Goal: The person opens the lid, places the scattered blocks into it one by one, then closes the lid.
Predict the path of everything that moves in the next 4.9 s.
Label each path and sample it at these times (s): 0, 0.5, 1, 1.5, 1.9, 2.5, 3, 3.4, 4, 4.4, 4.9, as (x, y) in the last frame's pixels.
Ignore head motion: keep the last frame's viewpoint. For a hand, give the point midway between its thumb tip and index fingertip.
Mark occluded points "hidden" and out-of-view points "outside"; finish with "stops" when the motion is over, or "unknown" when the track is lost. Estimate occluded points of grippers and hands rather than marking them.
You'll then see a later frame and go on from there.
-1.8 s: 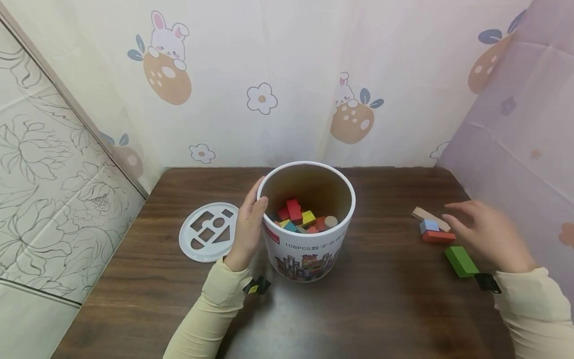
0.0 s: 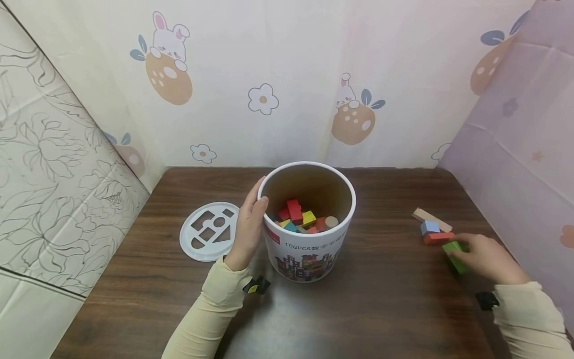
green rectangular block: (456, 257) (441, 234) (412, 197) (364, 177) (329, 177) (301, 189) (315, 217) stops
right hand: (461, 248) (441, 222) (413, 188) (365, 172) (329, 175) (301, 195) (298, 202) (310, 203) (366, 185) (415, 191) (454, 212)

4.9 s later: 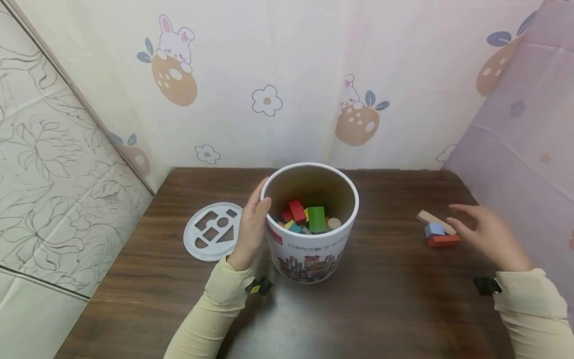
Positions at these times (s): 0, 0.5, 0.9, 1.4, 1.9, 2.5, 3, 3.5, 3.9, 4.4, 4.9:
orange rectangular block: (443, 241) (440, 241) (444, 239) (441, 240) (441, 234) (421, 206) (389, 184) (347, 173) (317, 186) (310, 192) (311, 229)
right hand: (459, 215) (455, 233) (453, 237) (458, 241) (455, 234) (436, 207) (402, 186) (359, 174) (328, 187) (321, 192) (335, 189)

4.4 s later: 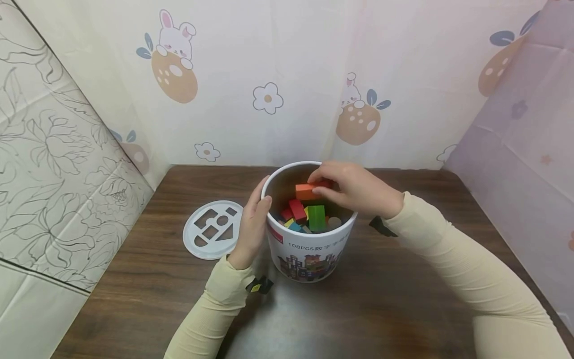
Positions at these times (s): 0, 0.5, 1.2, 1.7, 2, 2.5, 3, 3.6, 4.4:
orange rectangular block: (310, 191) (311, 229) stops
long natural wood block: (432, 220) (432, 220) (432, 220) (432, 220) (432, 220) (433, 220) (432, 219) (432, 218) (436, 203)
right hand: (321, 192) (335, 189) (404, 183) (435, 202) (445, 213) (450, 228) (453, 231) (455, 225) (456, 208)

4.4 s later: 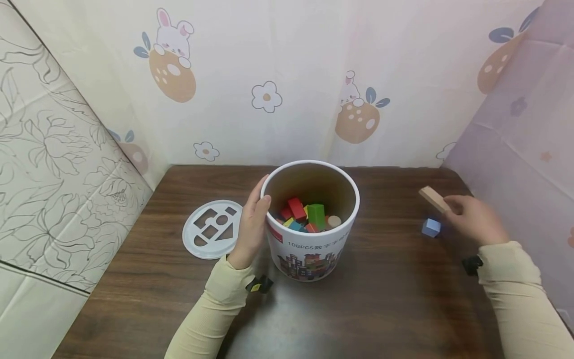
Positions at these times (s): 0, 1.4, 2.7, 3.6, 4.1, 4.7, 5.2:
long natural wood block: (436, 201) (320, 179) (291, 221) stops
light blue cube: (430, 227) (430, 227) (430, 227) (430, 227) (430, 227) (430, 226) (425, 213)
right hand: (455, 206) (342, 185) (374, 181) (429, 192) (431, 216) (433, 224) (430, 209)

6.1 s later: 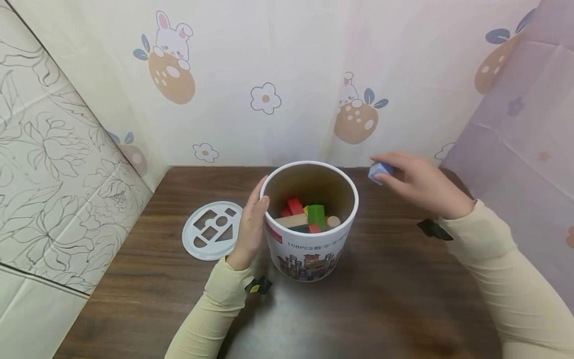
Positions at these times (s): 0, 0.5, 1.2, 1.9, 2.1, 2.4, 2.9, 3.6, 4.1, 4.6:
light blue cube: (379, 173) (322, 182) (299, 227) hidden hidden hidden hidden hidden hidden hidden
right hand: (383, 170) (323, 183) (312, 194) (355, 179) stops

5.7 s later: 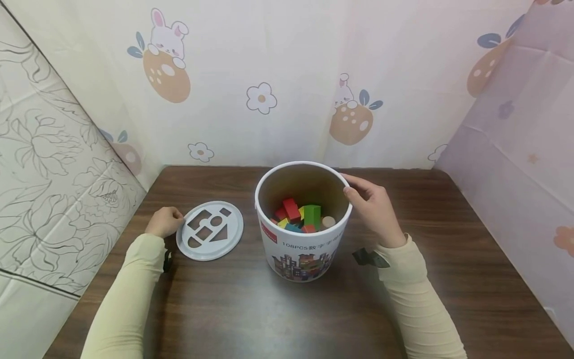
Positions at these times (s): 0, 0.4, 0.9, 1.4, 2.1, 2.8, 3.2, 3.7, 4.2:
white shape-sorter lid: (210, 230) (208, 228) (209, 223) (212, 219) (222, 194) (264, 182) (280, 187) (294, 191) (304, 195)
left hand: (188, 221) (186, 215) (188, 203) (194, 193) (215, 182) (262, 208) (286, 226) (301, 232) (310, 237)

